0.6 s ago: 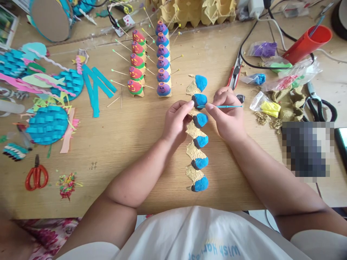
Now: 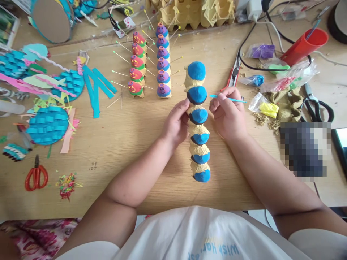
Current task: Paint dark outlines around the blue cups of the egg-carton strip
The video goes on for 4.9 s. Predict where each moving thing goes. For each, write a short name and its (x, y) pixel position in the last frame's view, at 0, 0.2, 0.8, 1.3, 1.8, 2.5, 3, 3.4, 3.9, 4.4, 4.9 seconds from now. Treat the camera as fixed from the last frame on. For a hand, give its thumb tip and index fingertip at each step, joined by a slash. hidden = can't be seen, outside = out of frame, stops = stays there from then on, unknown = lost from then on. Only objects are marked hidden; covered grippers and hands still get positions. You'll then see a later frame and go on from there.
egg-carton strip with blue cups: (199, 123) (198, 125) (197, 128) (197, 129) (196, 129) (196, 129) (200, 128) (205, 126) (202, 129) stops
thin blue brush tool: (228, 99) (227, 100) (223, 111) (224, 112) (225, 113) (225, 114) (228, 109) hidden hidden hidden hidden
left hand: (187, 90)/(193, 104) (184, 91)/(196, 102) (190, 95)/(201, 104) (192, 95)/(199, 107) (190, 94)/(199, 105) (189, 92)/(201, 103) (191, 93)/(199, 105) (191, 96)/(198, 101) (186, 93)/(198, 104) (186, 92)/(198, 102) (189, 95)/(197, 102)
right hand: (223, 90)/(220, 98) (216, 91)/(212, 98) (206, 105)/(204, 105) (207, 104)/(206, 107) (206, 104)/(204, 107) (207, 104)/(205, 110) (214, 98)/(207, 105) (214, 94)/(208, 100) (214, 97)/(206, 105) stops

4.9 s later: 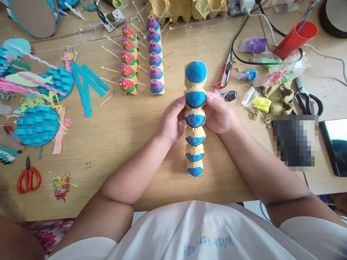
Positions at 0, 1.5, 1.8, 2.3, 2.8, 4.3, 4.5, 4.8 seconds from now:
egg-carton strip with blue cups: (195, 125) (193, 125) (202, 123) (203, 125) (203, 125) (187, 120) stops
thin blue brush tool: hidden (216, 105) (219, 102) (219, 103) hidden (216, 95) (214, 95) (213, 98)
left hand: (182, 90)/(191, 97) (183, 86)/(193, 96) (195, 95)/(194, 95) (195, 97)/(195, 96) (195, 95)/(192, 98) (176, 85)/(187, 102) unknown
right hand: (206, 91)/(200, 100) (198, 102)/(200, 101) (201, 95)/(202, 99) (203, 98)/(202, 99) unknown

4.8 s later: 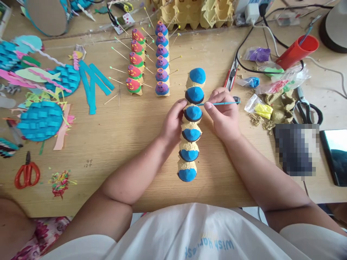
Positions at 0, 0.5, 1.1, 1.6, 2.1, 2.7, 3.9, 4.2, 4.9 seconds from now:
left hand: (187, 92)/(190, 104) (188, 97)/(191, 103) (188, 99)/(192, 103) (186, 97)/(192, 101) (186, 90)/(194, 101) (185, 89)/(193, 103) (186, 91)/(193, 104) (191, 96)/(194, 102) (189, 99)/(191, 102)

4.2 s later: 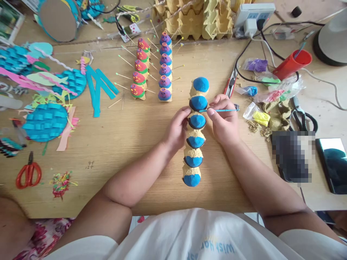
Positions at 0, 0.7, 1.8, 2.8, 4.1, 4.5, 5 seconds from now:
left hand: (192, 104)/(195, 109) (190, 105)/(192, 108) (188, 104)/(192, 107) (188, 105)/(193, 108) (187, 105)/(188, 113) (187, 101)/(187, 114) (191, 103)/(187, 116)

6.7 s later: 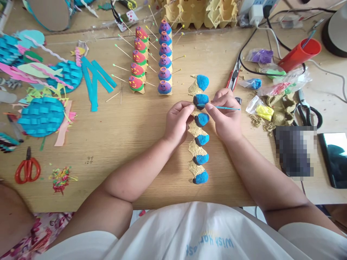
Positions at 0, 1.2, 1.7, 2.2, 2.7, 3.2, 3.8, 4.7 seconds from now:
egg-carton strip with blue cups: (199, 130) (202, 131) (202, 131) (200, 130) (202, 125) (203, 124) (204, 125) (201, 128)
thin blue brush tool: (220, 108) (219, 107) (221, 106) (228, 99) (226, 108) (228, 109) stops
left hand: (194, 101)/(190, 110) (198, 105)/(195, 111) (198, 106)/(195, 112) (197, 100)/(194, 109) (196, 94)/(200, 101) (197, 91)/(203, 100) (198, 93)/(200, 103) (192, 93)/(199, 106)
right hand: (205, 106)/(210, 109) (205, 106)/(209, 109) (207, 104)/(211, 107) (220, 94)/(221, 100) (216, 93)/(209, 99) (213, 97)/(208, 100) (212, 97)/(208, 100) (213, 100)/(209, 103)

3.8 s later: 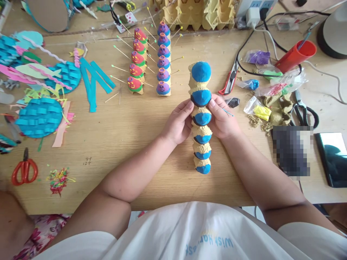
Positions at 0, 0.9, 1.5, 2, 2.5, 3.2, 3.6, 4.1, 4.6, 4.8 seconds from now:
egg-carton strip with blue cups: (202, 125) (199, 128) (201, 129) (200, 129) (200, 128) (197, 124) (196, 127) (197, 128) (197, 131) (196, 133)
thin blue brush tool: (226, 110) (226, 111) (227, 111) (228, 111) (227, 111) (214, 110) (216, 108) (229, 106) (245, 104) (235, 104)
small bag of black clay: (233, 103) (233, 103) (233, 103) (233, 103) (233, 103) (233, 103) (233, 103) (233, 103) (226, 99) (227, 94)
left hand: (196, 94)/(198, 103) (190, 93)/(197, 107) (192, 96)/(198, 105) (190, 96)/(196, 100) (188, 93)/(196, 99) (188, 108)/(183, 97) (188, 110)/(186, 95) (187, 107)/(183, 93) (192, 105)/(191, 96) (198, 105)/(198, 98)
right hand: (210, 97)/(206, 101) (211, 100)/(207, 104) (214, 98)/(207, 104) (212, 101)/(206, 103) (211, 100)/(205, 101) (206, 106)/(200, 106) (205, 102)/(205, 105) (231, 103)/(236, 91) (232, 92)/(237, 96) (220, 99)/(230, 98)

